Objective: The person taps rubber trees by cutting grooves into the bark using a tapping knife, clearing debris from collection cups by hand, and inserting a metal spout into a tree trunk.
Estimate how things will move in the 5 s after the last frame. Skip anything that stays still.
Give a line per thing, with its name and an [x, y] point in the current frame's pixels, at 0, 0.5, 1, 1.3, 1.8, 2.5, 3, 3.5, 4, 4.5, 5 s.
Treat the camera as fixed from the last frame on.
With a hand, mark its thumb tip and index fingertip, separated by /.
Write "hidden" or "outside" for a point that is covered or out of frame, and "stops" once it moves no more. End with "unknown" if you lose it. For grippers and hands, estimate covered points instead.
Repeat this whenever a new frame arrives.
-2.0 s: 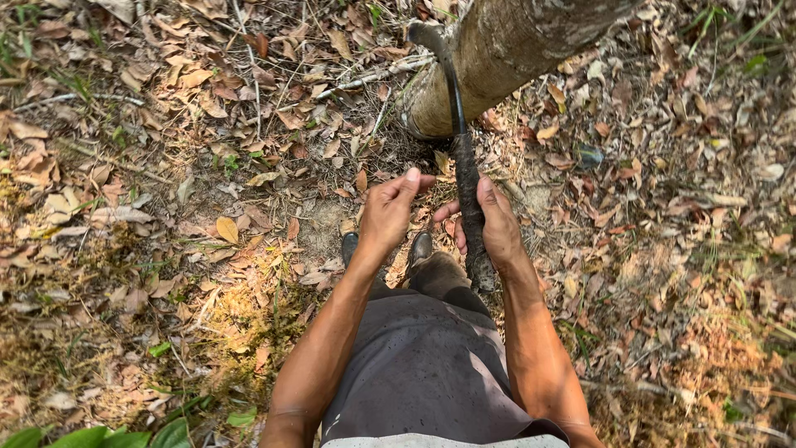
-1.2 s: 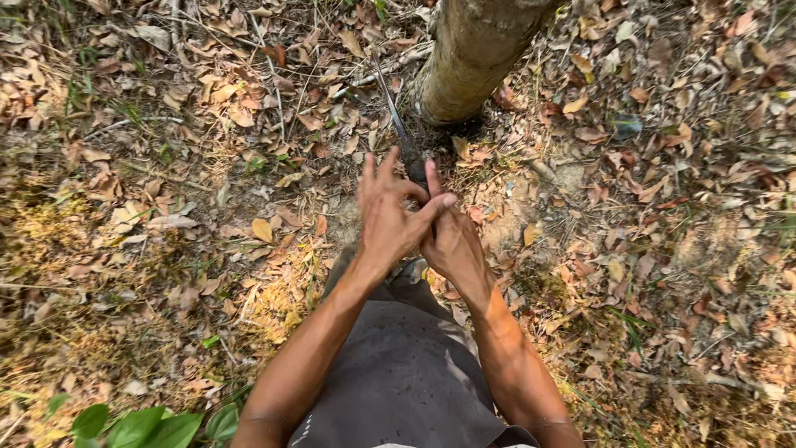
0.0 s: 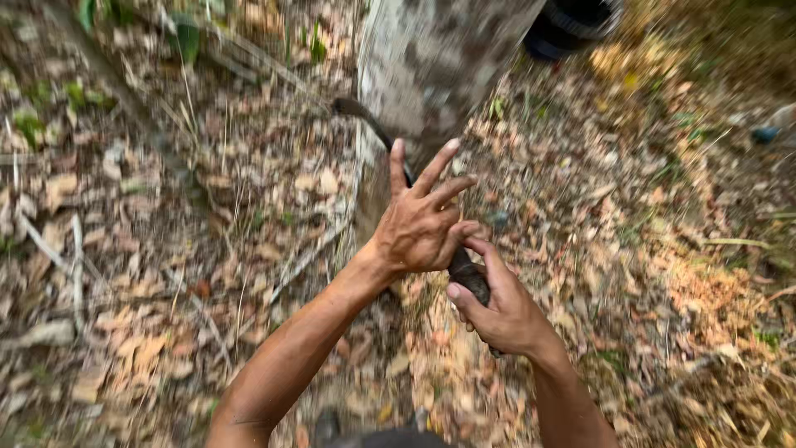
curved tapping knife with dark handle: [429, 224] outside outside outside hidden outside outside outside outside outside outside
left hand: [474, 222]/[444, 227] outside unknown
right hand: [451, 288]/[459, 244] outside outside outside unknown

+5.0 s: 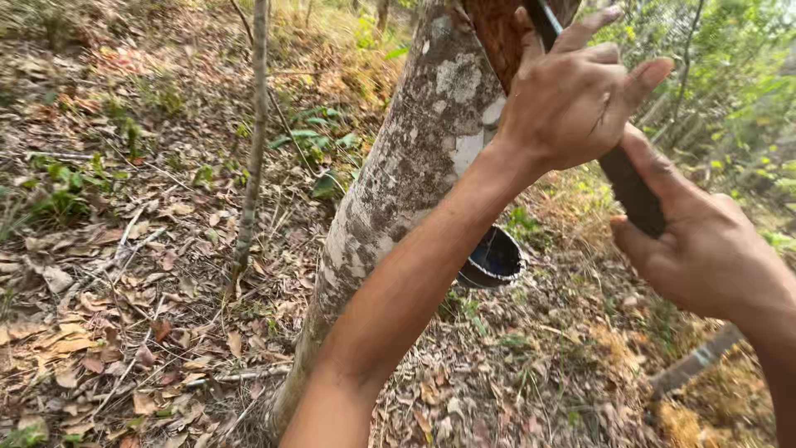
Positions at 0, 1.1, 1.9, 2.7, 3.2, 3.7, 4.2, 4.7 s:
curved tapping knife with dark handle: [591, 118] [593, 152] [593, 164] [563, 153] [553, 147] [529, 142] [523, 136] [515, 144]
left hand: [655, 75]/[599, 117] [666, 148]/[609, 161] [648, 143]/[592, 152] [625, 141]/[578, 150] [602, 133]/[563, 143] [571, 128]/[536, 132] [556, 120]/[523, 133] [554, 127]/[524, 132]
right hand: [623, 237]/[639, 143] [614, 248]/[615, 181] [613, 231]/[609, 167] [568, 201]/[565, 155] [555, 182]/[553, 142] [525, 178]/[525, 139] [521, 172]/[522, 134] [516, 171]/[510, 139]

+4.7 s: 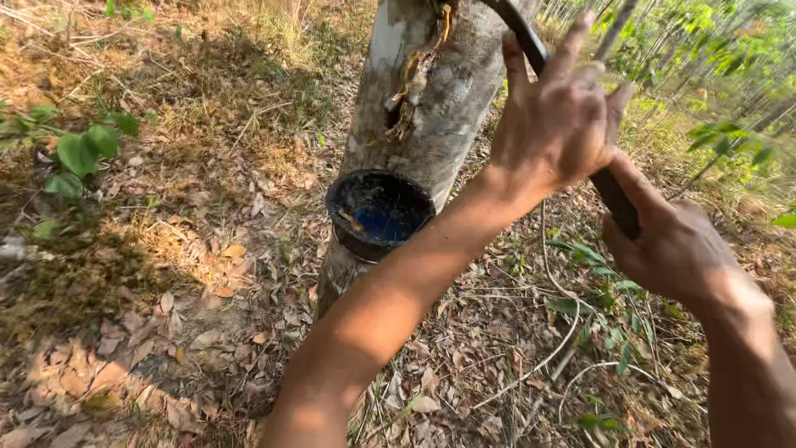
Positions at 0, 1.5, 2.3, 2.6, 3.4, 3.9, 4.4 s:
curved tapping knife with dark handle: [576, 131] [610, 164] [551, 161] [526, 215] [501, 177] [509, 178] [231, 157]
left hand: [631, 87]/[593, 106] [580, 77]/[575, 66] [282, 80]/[274, 48] [366, 262]/[327, 156] [396, 207]/[403, 181] [393, 204]/[396, 183] [112, 177]/[114, 153]
right hand: [610, 231]/[617, 157] [579, 299]/[633, 200] [451, 265]/[546, 221] [423, 295]/[513, 275] [412, 242]/[431, 244] [409, 238]/[436, 235] [158, 248]/[208, 221]

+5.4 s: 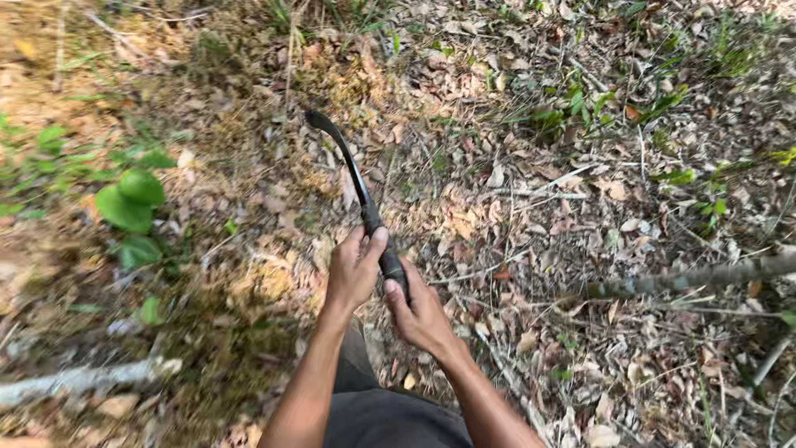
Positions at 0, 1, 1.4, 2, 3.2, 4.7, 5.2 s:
curved tapping knife with dark handle: [372, 221] outside outside outside outside outside outside
left hand: [382, 233]/[383, 232] outside outside outside outside outside outside
right hand: [390, 284]/[395, 260] outside outside outside outside outside outside

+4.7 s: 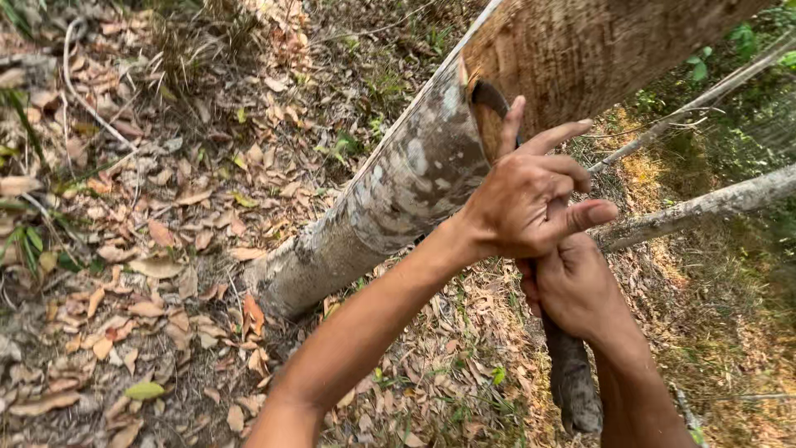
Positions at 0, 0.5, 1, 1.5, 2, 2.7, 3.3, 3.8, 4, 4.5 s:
curved tapping knife with dark handle: [541, 236] [547, 227] [554, 234] [548, 228] [551, 215] [549, 236] [541, 221] [522, 196] [552, 211] [510, 184]
left hand: [604, 215]/[550, 215] [617, 220]/[577, 214] [632, 251]/[574, 250] [624, 256]/[574, 247] [624, 239]/[574, 221] [615, 241]/[568, 237] [595, 206]/[515, 191] [558, 201]/[521, 188] [572, 204]/[531, 191] [549, 186]/[519, 181]
right hand: [536, 234]/[534, 271] [545, 228]/[540, 263] [541, 255]/[549, 276] [540, 257]/[544, 276] [552, 247]/[549, 264] [544, 260]/[541, 245] [529, 245]/[524, 240] [535, 225]/[525, 226] [557, 230]/[545, 219] [515, 205]/[511, 199]

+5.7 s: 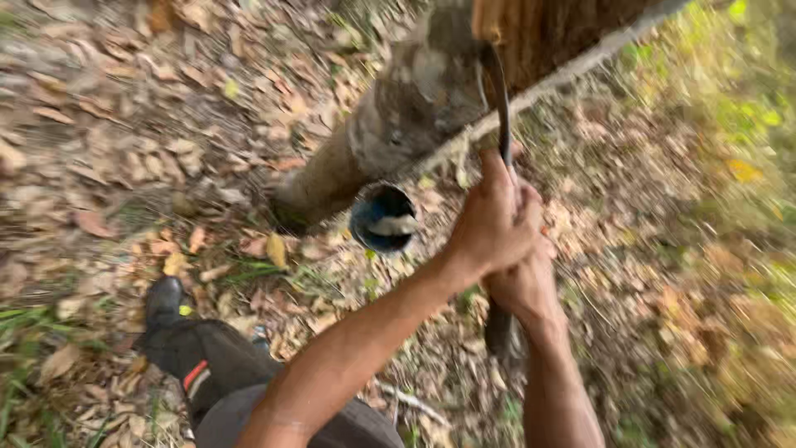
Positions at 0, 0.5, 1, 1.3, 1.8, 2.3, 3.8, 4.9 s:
curved tapping knife with dark handle: [504, 193] [515, 176] [534, 184] [525, 159] [539, 167] [528, 154] [552, 189] [488, 241]
pale dry leaf: [392, 225] [392, 225] [392, 225] [392, 225] [392, 225] [392, 225] [392, 225] [404, 211]
left hand: [535, 190]/[519, 142] [535, 174]/[514, 140] [567, 187]/[543, 156] [554, 169]/[532, 145] [573, 180]/[548, 161] [548, 154]/[529, 140] [592, 186]/[558, 167] [400, 223]/[395, 218]
right hand: [498, 224]/[508, 196] [503, 227]/[510, 199] [518, 213]/[513, 202] [513, 213]/[504, 196] [554, 168]/[549, 163] [518, 202]/[509, 186] [547, 218]/[536, 215] [496, 238]/[480, 234]

